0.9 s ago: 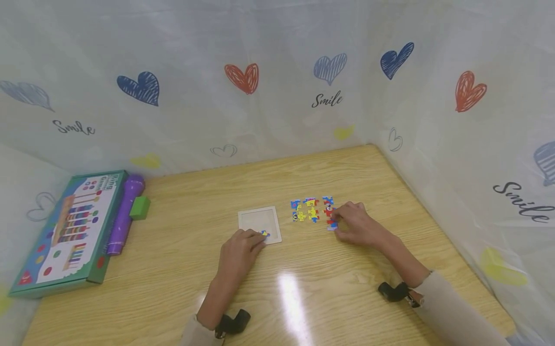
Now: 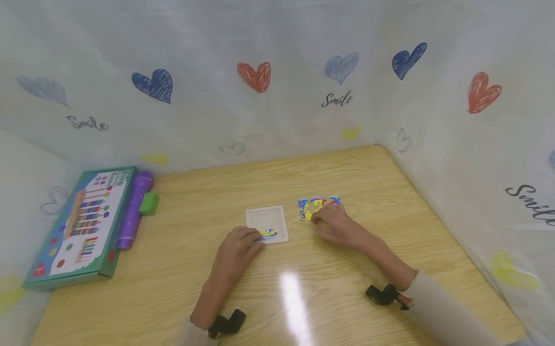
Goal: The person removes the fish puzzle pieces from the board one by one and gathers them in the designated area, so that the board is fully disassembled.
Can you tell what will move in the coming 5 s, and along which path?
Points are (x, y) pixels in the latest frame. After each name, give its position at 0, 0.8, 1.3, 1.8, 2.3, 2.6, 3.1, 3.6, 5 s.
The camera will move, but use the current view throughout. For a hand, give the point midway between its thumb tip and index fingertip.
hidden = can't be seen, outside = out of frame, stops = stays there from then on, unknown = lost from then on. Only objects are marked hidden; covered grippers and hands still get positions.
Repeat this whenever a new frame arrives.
yellow and blue puzzle piece: (271, 233) (271, 233) (267, 234) (267, 234) (267, 235) (273, 233) (280, 231) (284, 230) (300, 228)
right hand: (314, 228) (274, 232) (271, 235) (272, 235) (273, 234) (278, 232) (285, 230) (290, 229) (307, 228)

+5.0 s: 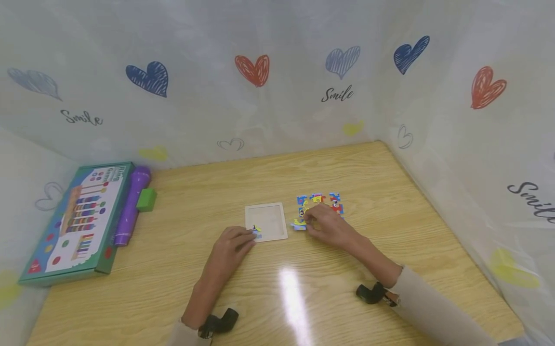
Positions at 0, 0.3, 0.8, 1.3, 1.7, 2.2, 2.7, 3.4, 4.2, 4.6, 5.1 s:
yellow and blue puzzle piece: (299, 225) (304, 225) (310, 223) (315, 223) (320, 223) stops
right hand: (306, 225) (310, 225) (317, 224) (323, 225) (327, 225) (328, 225) (299, 226) (264, 229) (255, 231) (257, 231) (263, 229)

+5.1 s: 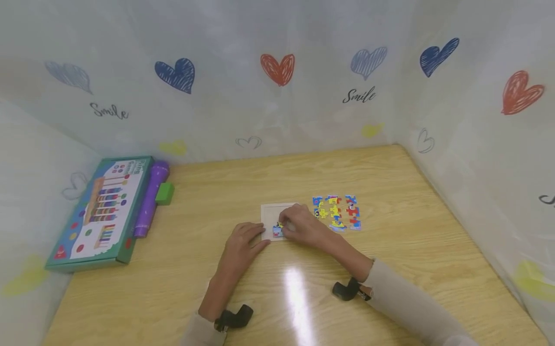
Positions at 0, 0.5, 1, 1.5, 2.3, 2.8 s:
light blue corner puzzle piece: (277, 231) (286, 230) (294, 229) (302, 229) (312, 228) (315, 227)
right hand: (279, 228) (289, 228) (298, 227) (306, 226) (316, 226) (320, 225)

